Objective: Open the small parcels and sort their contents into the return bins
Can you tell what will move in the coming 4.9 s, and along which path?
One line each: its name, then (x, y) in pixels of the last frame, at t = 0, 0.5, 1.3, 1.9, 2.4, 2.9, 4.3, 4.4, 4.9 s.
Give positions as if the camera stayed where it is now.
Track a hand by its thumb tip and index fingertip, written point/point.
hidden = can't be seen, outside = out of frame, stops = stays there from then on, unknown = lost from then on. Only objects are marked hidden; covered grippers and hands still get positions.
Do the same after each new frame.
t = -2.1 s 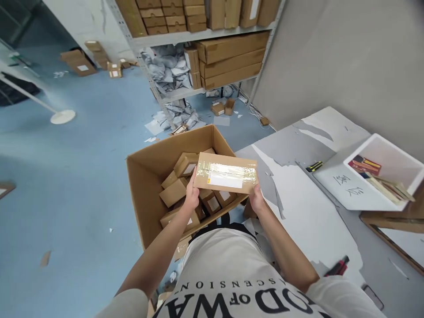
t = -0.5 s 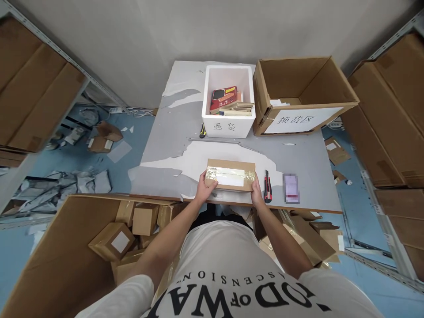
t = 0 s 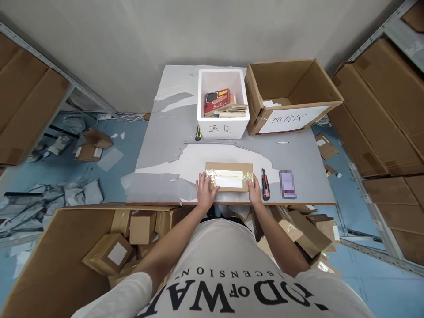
red and black utility knife: (265, 185) (264, 180) (258, 192) stops
left hand: (219, 187)/(213, 177) (228, 197)/(231, 185) (211, 188)/(207, 176) (207, 171)/(207, 169) (209, 170)/(208, 167) (209, 192)/(207, 180) (206, 173)/(205, 175) (206, 173)/(205, 175) (206, 192)/(206, 186)
right hand: (250, 181)/(253, 174) (264, 181)/(267, 179) (255, 189)/(255, 180) (249, 174)/(248, 175) (247, 170)/(247, 177) (246, 193)/(248, 180) (247, 175)/(248, 180) (247, 174)/(248, 180) (245, 194)/(245, 186)

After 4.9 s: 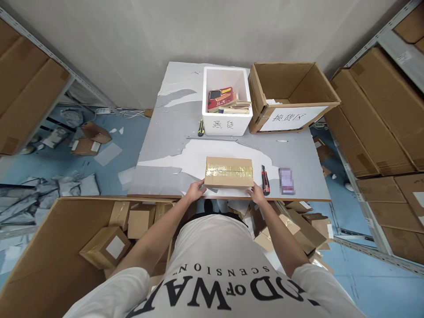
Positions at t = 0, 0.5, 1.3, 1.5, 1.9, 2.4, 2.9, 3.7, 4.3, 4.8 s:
red and black utility knife: (265, 180) (265, 180) (265, 180) (265, 180) (265, 180) (265, 180) (265, 180) (270, 158) (206, 159) (208, 158)
left hand: (209, 185)/(209, 179) (207, 168)/(207, 174) (205, 175)/(206, 173) (211, 187)/(210, 180) (208, 174)/(209, 170) (211, 169)/(210, 169) (212, 171)/(209, 167) (224, 191)/(221, 174) stops
right hand: (246, 188)/(246, 181) (249, 172)/(249, 177) (251, 180)/(250, 174) (244, 189)/(244, 182) (249, 178)/(247, 179) (248, 169)/(249, 178) (257, 168)/(253, 172) (267, 166)/(270, 163) (229, 169)/(217, 163) (234, 167)/(220, 164)

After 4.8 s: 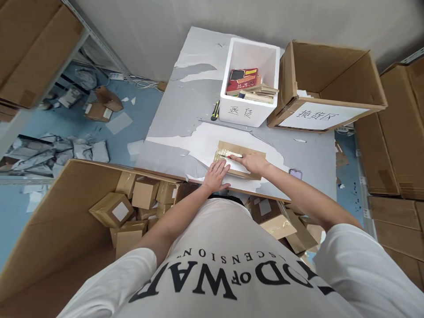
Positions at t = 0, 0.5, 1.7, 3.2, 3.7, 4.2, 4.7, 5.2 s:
small taped cardboard parcel: (239, 161) (239, 161) (239, 161) (239, 161) (239, 161) (240, 160) (240, 152) (239, 155)
red and black utility knife: (236, 157) (288, 170) (299, 182) (298, 197) (284, 187) (276, 183) (274, 132) (270, 133)
left hand: (230, 186)/(229, 166) (230, 183)/(229, 165) (236, 176)/(231, 152) (235, 176)/(230, 152) (217, 142)/(218, 137) (220, 147)/(219, 145) (222, 172)/(219, 170) (221, 175)/(219, 173)
right hand: (245, 161)/(230, 155) (293, 178)/(274, 168) (272, 181)/(274, 171) (283, 202)/(286, 191) (267, 186)/(265, 181) (267, 179)/(266, 177) (263, 131)/(264, 133) (258, 134)/(259, 136)

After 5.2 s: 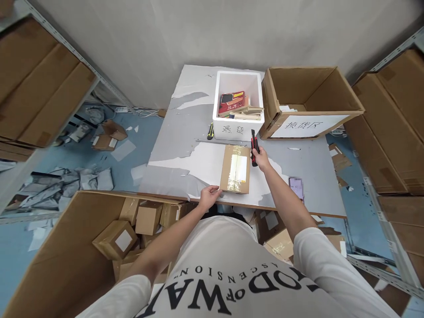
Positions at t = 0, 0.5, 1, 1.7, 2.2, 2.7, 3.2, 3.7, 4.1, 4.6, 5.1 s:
red and black utility knife: (254, 148) (261, 195) (259, 193) (260, 153) (267, 176) (267, 180) (266, 195) (278, 181) (266, 180) (261, 181) (261, 181)
left hand: (220, 191)/(219, 188) (220, 140)/(225, 144) (222, 141)/(224, 147) (211, 171)/(209, 171) (229, 181)/(225, 154) (230, 180)/(225, 155) (230, 180)/(224, 154) (228, 172)/(225, 155) (229, 178)/(229, 170) (232, 186)/(229, 173) (230, 189)/(229, 173)
right hand: (250, 148)/(252, 148) (263, 196)/(261, 192) (261, 193)/(259, 189) (258, 149)/(258, 150) (266, 176)/(265, 174) (265, 180)/(262, 174) (265, 194)/(260, 188) (276, 188)/(279, 180) (261, 188)/(266, 181) (240, 166)/(239, 153) (241, 158)/(236, 154)

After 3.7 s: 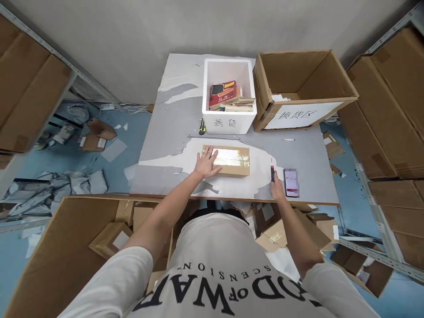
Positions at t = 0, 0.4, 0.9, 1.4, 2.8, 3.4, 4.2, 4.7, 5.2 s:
red and black utility knife: (272, 174) (260, 174) (259, 180) stops
left hand: (222, 168)/(217, 151) (223, 175)/(223, 166) (226, 182)/(223, 169) (224, 185)/(222, 169) (219, 175)/(218, 161) (216, 178)/(207, 158) (215, 184)/(213, 164) (220, 182)/(216, 174) (221, 182)/(215, 174)
right hand: (271, 181)/(274, 172) (256, 182)/(261, 174) (233, 161)/(232, 148) (234, 153)/(229, 149) (233, 174)/(232, 175) (235, 179)/(245, 159) (232, 159)/(236, 159) (222, 167)/(236, 159) (229, 165)/(232, 162)

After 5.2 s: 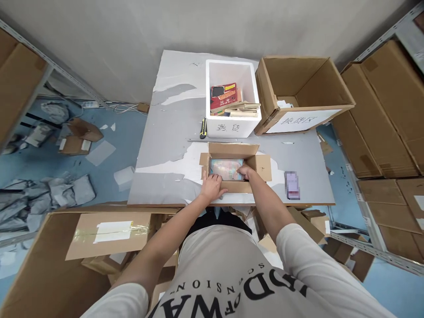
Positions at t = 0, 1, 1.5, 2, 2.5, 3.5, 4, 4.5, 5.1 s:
colorful children's book: (227, 169) (253, 165) (251, 188) (239, 177) (245, 177) (253, 177) (246, 181) (247, 191) (239, 175)
translucent white wrapping sleeve: (227, 169) (256, 170) (261, 202) (250, 188) (250, 185) (180, 183) (183, 194) stops
right hand: (234, 170)/(236, 166) (269, 170)/(264, 160) (269, 177)/(261, 166) (278, 176)/(273, 172) (251, 189)/(249, 176) (265, 183)/(259, 174) (266, 180)/(259, 168) (272, 174)/(267, 173) (265, 156)/(260, 154)

